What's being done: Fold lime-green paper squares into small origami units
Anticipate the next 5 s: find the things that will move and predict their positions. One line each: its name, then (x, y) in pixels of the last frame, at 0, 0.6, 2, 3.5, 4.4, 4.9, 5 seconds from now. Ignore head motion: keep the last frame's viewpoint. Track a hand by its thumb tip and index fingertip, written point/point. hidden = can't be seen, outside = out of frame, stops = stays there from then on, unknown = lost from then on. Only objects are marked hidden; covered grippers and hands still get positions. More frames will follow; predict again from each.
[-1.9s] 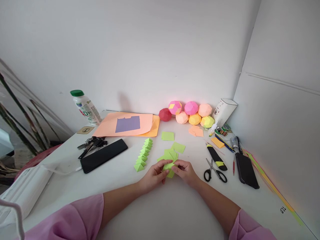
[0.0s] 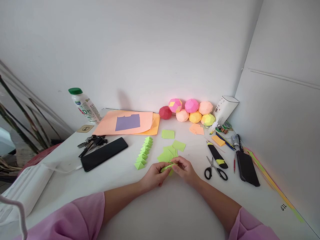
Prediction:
left hand: (173, 168)/(174, 168) (172, 166)/(171, 163) (166, 161)/(163, 165) (166, 161)/(163, 165) (167, 161)/(164, 164) (166, 162)/(161, 163) (166, 163)/(160, 164)

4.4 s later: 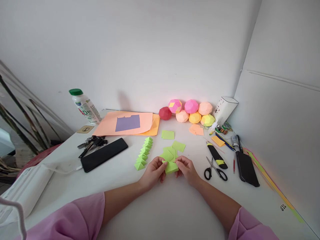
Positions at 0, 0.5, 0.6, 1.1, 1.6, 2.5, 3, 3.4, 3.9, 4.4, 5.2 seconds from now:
left hand: (167, 161)/(164, 164) (166, 163)/(161, 164) (166, 163)/(160, 165) (167, 168)/(171, 160) (168, 169)/(171, 159) (169, 168)/(171, 168) (169, 168)/(171, 169) (169, 168)/(170, 171) (169, 168)/(170, 171) (169, 168)/(170, 171) (170, 167)/(170, 168)
right hand: (176, 162)/(175, 165) (173, 165)/(174, 166) (173, 165)/(173, 167) (171, 168)/(171, 160) (171, 169)/(173, 170) (172, 166)/(173, 163) stops

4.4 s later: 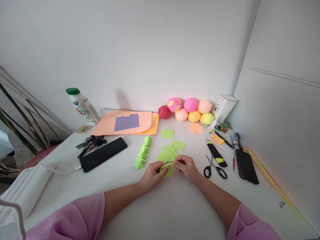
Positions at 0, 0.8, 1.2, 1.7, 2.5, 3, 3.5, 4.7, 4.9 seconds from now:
right hand: (174, 162)/(175, 164) (172, 163)/(172, 166) (173, 163)/(172, 166) (173, 163)/(172, 166) (171, 166)/(171, 168) (171, 167)/(171, 170) (171, 168)/(172, 169) (172, 165)/(173, 168) (175, 161)/(177, 164)

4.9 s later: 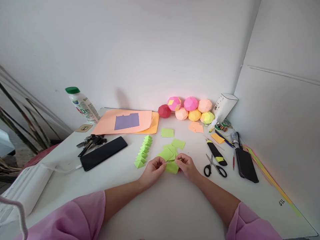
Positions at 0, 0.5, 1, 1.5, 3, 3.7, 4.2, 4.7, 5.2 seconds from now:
lime-green paper square: (171, 167) (169, 167) (171, 165) (168, 161) stops
left hand: (167, 163)/(164, 166) (167, 160)/(164, 167) (170, 165)/(170, 161) (168, 161)/(164, 160) (168, 166)/(171, 157) (169, 165)/(171, 162) (169, 165)/(169, 165) (169, 166)/(170, 166) (169, 166)/(169, 169)
right hand: (175, 160)/(177, 163) (173, 163)/(171, 161) (172, 163)/(170, 159) (171, 165)/(171, 163) (171, 165)/(174, 167) (172, 164)/(175, 163) stops

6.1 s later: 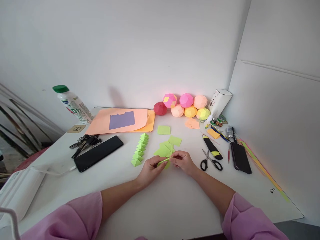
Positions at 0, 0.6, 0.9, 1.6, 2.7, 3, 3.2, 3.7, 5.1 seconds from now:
left hand: (166, 163)/(169, 161) (167, 162)/(168, 163) (166, 162)/(166, 164) (166, 160)/(165, 163) (165, 161)/(166, 165) (165, 160)/(165, 166) (164, 159)/(164, 166) (164, 161)/(163, 166) (164, 161)/(161, 164)

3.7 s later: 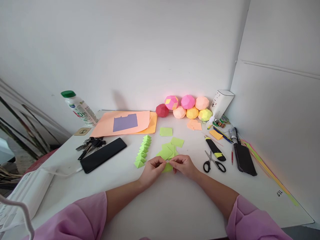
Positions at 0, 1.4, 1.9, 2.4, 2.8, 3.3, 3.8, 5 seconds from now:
left hand: (166, 162)/(165, 167) (167, 162)/(164, 165) (164, 158)/(164, 165) (170, 166)/(170, 163) (170, 167)/(171, 159) (169, 166)/(169, 158) (170, 166)/(171, 159) (169, 166)/(174, 163)

